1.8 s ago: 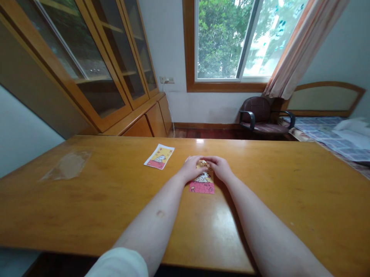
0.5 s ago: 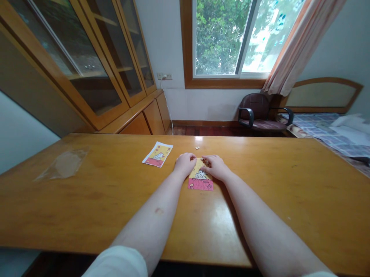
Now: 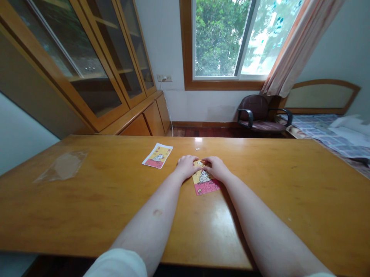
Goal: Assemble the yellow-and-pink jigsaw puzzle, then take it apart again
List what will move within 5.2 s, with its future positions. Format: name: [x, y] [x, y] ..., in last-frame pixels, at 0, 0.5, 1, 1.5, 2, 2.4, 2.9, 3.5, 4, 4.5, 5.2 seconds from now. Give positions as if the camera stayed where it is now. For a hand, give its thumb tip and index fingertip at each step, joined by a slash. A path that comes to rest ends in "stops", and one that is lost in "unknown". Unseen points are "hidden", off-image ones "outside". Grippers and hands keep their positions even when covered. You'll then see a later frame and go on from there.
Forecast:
yellow-and-pink jigsaw puzzle: [204, 177] [204, 178] [205, 176] [204, 169] [203, 165] [206, 164] [207, 166] [203, 166] [202, 166] [204, 166] [210, 167]
left hand: [201, 167]/[199, 160] [198, 165]/[201, 159] [198, 159]/[201, 156] [204, 166]/[203, 151] [198, 158]/[200, 153] [204, 162]/[205, 156] [204, 170]/[207, 167] [193, 161]/[200, 157] [196, 159]/[201, 157] [199, 158]/[202, 156] [206, 173]/[209, 165]
right hand: [202, 168]/[201, 162] [203, 167]/[201, 160] [203, 166]/[201, 164] [207, 158]/[206, 157] [203, 166]/[203, 157] [208, 161]/[205, 157] [207, 159]/[206, 155] [204, 172]/[203, 161] [207, 160]/[204, 159] [208, 157]/[206, 155] [215, 153]/[213, 153]

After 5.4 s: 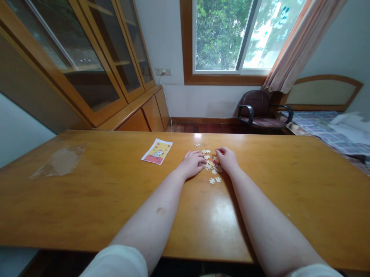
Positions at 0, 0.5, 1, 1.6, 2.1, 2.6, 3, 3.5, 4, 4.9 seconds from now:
yellow-and-pink jigsaw puzzle: [210, 163] [207, 164] [206, 164] [206, 164] [205, 164] [207, 165] [207, 163] [207, 164] [200, 166] [205, 165]
left hand: [205, 167]/[207, 165] [201, 159]/[204, 159] [201, 157]/[203, 154] [205, 158]/[204, 157] [206, 157]/[204, 156] [201, 158]/[202, 158] [204, 163]/[202, 154] [201, 160]/[206, 155] [198, 149]/[198, 142] [201, 168]/[197, 156]
right hand: [215, 151]/[214, 152] [208, 164]/[209, 163] [209, 156]/[208, 153] [205, 156]/[208, 155] [206, 156]/[208, 154] [213, 165]/[215, 161] [213, 168]/[213, 163] [214, 162]/[215, 158] [212, 157]/[210, 158] [209, 160]/[209, 160]

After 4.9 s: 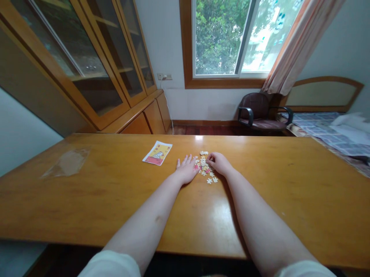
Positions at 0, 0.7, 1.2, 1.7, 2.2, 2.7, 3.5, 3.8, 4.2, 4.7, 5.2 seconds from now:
left hand: [199, 168]/[196, 157] [197, 169]/[199, 166] [194, 164]/[199, 163] [191, 157]/[195, 155] [204, 175]/[199, 155] [202, 170]/[201, 157] [198, 162]/[199, 160] [207, 180]/[202, 156] [215, 197]/[222, 187] [209, 185]/[203, 159] [203, 166]/[201, 156]
right hand: [207, 161]/[207, 161] [200, 173]/[200, 160] [202, 164]/[201, 163] [205, 158]/[205, 158] [203, 161]/[202, 155] [200, 167]/[197, 158] [202, 162]/[203, 163] [204, 155]/[200, 155] [216, 147]/[202, 151] [206, 158]/[204, 151] [197, 177]/[198, 155]

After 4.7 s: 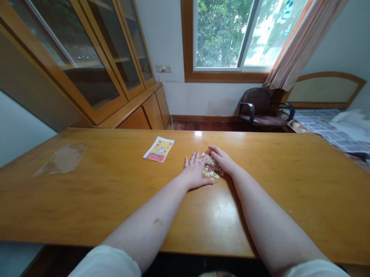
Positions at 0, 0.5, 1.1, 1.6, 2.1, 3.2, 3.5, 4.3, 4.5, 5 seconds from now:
yellow-and-pink jigsaw puzzle: [211, 166] [205, 163] [205, 161] [205, 158] stops
left hand: [214, 182]/[207, 155] [207, 163]/[204, 152] [202, 153]/[201, 147] [208, 163]/[204, 147] [206, 153]/[202, 147] [187, 155]/[181, 144] [189, 155]/[181, 145] unknown
right hand: [210, 154]/[207, 147] [200, 175]/[201, 152] [205, 154]/[204, 148] [202, 168]/[203, 149] [200, 169]/[201, 149] [218, 155]/[224, 143] stops

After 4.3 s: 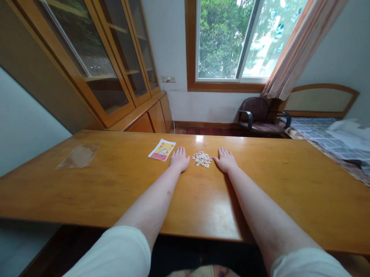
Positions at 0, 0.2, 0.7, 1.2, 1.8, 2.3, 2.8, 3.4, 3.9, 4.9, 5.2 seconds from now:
pink puzzle piece: hidden hidden hidden hidden hidden hidden hidden hidden hidden [210, 162] [199, 171]

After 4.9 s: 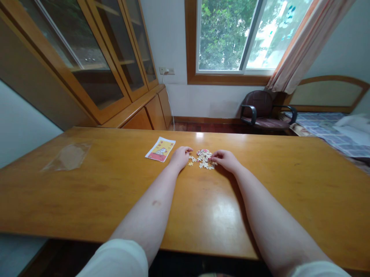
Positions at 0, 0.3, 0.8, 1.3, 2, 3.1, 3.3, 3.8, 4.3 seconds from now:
pink puzzle piece: [213, 162] [202, 173] stops
left hand: [187, 153]/[192, 151] [190, 153]/[193, 152] [194, 162]/[199, 153] [201, 164]/[204, 160] [195, 157]/[198, 154] [202, 165]/[197, 149] [203, 164]/[198, 149] [203, 163]/[200, 149] [202, 159]/[201, 148]
right hand: [211, 159]/[211, 160] [204, 171]/[202, 169] [207, 167]/[206, 164] [205, 167]/[204, 165] [207, 162]/[208, 161] [205, 170]/[209, 151] [203, 165]/[207, 150] [202, 164]/[206, 148] [201, 158]/[204, 147]

